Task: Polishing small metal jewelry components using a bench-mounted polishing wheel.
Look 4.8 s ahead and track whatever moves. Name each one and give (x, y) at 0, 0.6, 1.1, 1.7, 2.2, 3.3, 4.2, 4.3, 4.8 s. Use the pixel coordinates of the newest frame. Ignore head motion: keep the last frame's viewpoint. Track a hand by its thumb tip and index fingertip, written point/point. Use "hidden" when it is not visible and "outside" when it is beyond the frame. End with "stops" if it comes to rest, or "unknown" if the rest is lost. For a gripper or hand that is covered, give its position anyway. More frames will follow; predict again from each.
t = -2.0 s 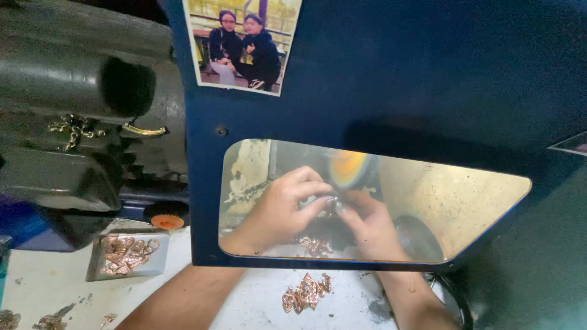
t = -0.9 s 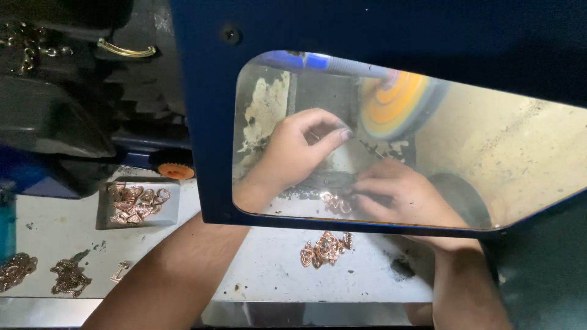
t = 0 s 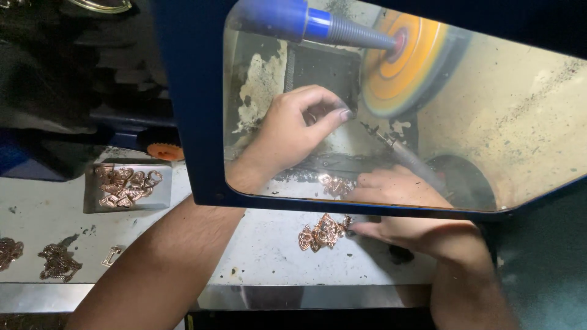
small rose-gold pendant: (348, 225) (368, 142) (358, 145) (364, 149) (363, 144) (363, 121) (371, 128) (369, 126) (366, 129)
left hand: (348, 114)/(344, 114) (359, 136)/(365, 125) (350, 137)/(361, 127) (355, 141)/(364, 137) (351, 137)/(366, 133) (363, 119)/(362, 110) (371, 128)/(373, 122) (370, 125)/(370, 118) (362, 128)/(359, 129)
right hand: (355, 231)/(347, 207) (368, 145)/(368, 138) (359, 151)/(382, 124) (366, 150)/(373, 116) (364, 146)/(378, 123) (366, 120)/(363, 117) (373, 129)/(380, 125) (371, 126)/(374, 122) (367, 139)/(369, 135)

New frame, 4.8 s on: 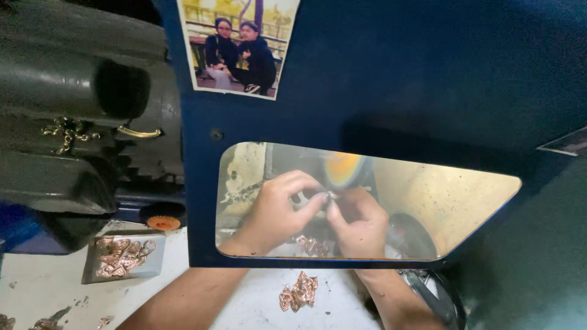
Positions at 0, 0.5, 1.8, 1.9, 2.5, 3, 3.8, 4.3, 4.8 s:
left hand: (324, 195)/(323, 196) (322, 194)/(325, 193) (328, 193)/(328, 190) (329, 190)/(328, 187) (327, 199)/(327, 193) (322, 202)/(323, 191) (330, 187)/(326, 181) (326, 197)/(327, 188) (325, 190)/(326, 182)
right hand: (332, 203)/(333, 200) (325, 197)/(326, 203) (333, 195)/(342, 201) (331, 190)/(339, 197) (329, 201)/(331, 206) (326, 211)/(322, 207) (338, 195)/(341, 200) (330, 203)/(333, 208) (337, 195)/(339, 201)

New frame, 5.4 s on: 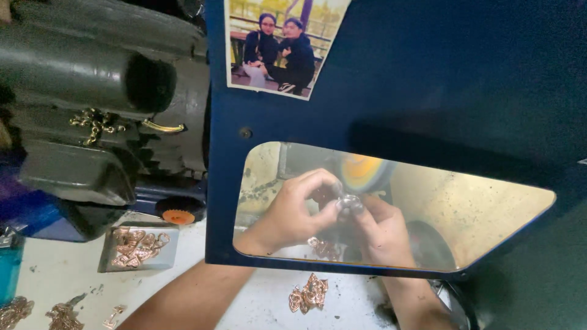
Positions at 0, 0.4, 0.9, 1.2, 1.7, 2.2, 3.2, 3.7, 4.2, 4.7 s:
small rose-gold pendant: (346, 203) (350, 197) (345, 190) (353, 205) (350, 196) (356, 200) (357, 201) (351, 205) (349, 199) (349, 192)
left hand: (341, 201)/(343, 191) (350, 206)/(349, 200) (346, 196)/(344, 194) (347, 212)/(347, 205) (352, 204)/(352, 199) (354, 210)/(354, 203) (355, 211)/(354, 200) (348, 209)/(351, 203) (346, 203)/(349, 199) (348, 192)/(348, 186)
right hand: (347, 205)/(346, 215) (353, 202)/(352, 202) (348, 197)/(356, 204) (347, 212)/(349, 212) (355, 201)/(361, 207) (357, 197)/(358, 206) (359, 198)/(354, 203) (354, 210)/(356, 200) (349, 203)/(356, 212) (356, 197)/(353, 202)

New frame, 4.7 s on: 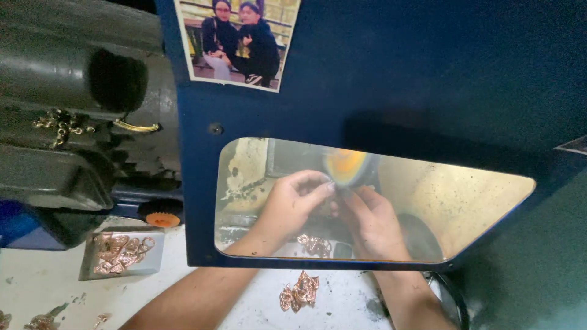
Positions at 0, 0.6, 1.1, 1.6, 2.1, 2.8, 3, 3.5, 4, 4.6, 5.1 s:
small rose-gold pendant: (336, 187) (336, 194) (333, 183) (336, 197) (335, 190) (331, 183) (331, 180) (331, 183) (332, 184) (335, 214) hidden
left hand: (334, 187)/(334, 181) (330, 196)/(332, 188) (336, 181)/(334, 188) (328, 199)/(330, 194) (335, 190)/(335, 191) (329, 181)/(332, 185) (330, 176)/(334, 181) (327, 182)/(331, 188) (331, 186)/(333, 188) (322, 216)/(326, 215) (323, 202)/(319, 205)
right hand: (343, 192)/(340, 197) (332, 206)/(338, 199) (341, 193)/(337, 189) (338, 206)/(339, 206) (340, 191)/(339, 194) (338, 195)/(338, 199) (338, 192)/(339, 196) (334, 195)/(328, 203) (342, 192)/(343, 202) (343, 216)/(344, 210) (339, 237)/(327, 233)

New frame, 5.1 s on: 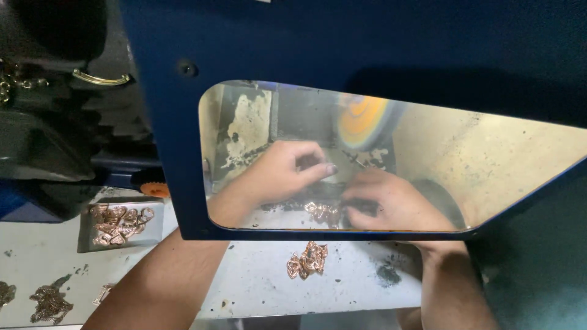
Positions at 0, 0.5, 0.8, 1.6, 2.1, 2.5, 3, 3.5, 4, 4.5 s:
small rose-gold pendant: hidden (324, 248) (324, 247) (348, 174) (343, 179) (340, 169) (332, 156) (328, 150) (331, 158) (336, 165)
dark polishing compound block: (353, 219) (353, 219) (353, 219) (353, 219) (353, 219) (353, 219) (355, 192) (354, 161) (355, 196) hidden
left hand: (331, 167)/(327, 171) (328, 162)/(328, 167) (329, 163)/(328, 167) (338, 175)/(351, 165) (332, 172)/(347, 163) (330, 164)/(344, 156) (322, 152)/(328, 143) (322, 145)/(327, 137) (325, 157)/(331, 153) (328, 164)/(341, 158)
right hand: (348, 204)/(335, 201) (331, 246)/(326, 236) (329, 253)/(332, 242) (347, 177)/(348, 170) (341, 183)/(341, 179) (343, 199)/(351, 183) (350, 199)/(356, 171) (348, 166)/(370, 146) (356, 207)/(354, 183) (334, 171)/(337, 166)

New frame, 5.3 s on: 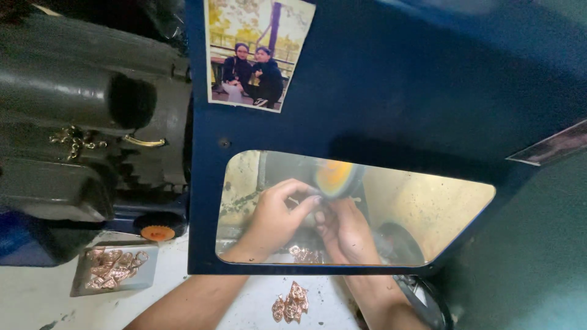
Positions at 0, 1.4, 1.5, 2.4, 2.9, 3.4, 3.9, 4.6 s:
left hand: (320, 198)/(319, 192) (320, 205)/(317, 204) (316, 205)/(317, 205) (313, 207)/(322, 204) (319, 198)/(321, 193) (318, 195)/(319, 191) (317, 207)/(321, 197) (323, 195)/(318, 190)
right hand: (325, 193)/(323, 195) (324, 209)/(327, 209) (322, 209)/(324, 204) (311, 214)/(315, 212) (325, 195)/(329, 202) (325, 199)/(328, 204) (319, 214)/(317, 213) (325, 205)/(325, 210)

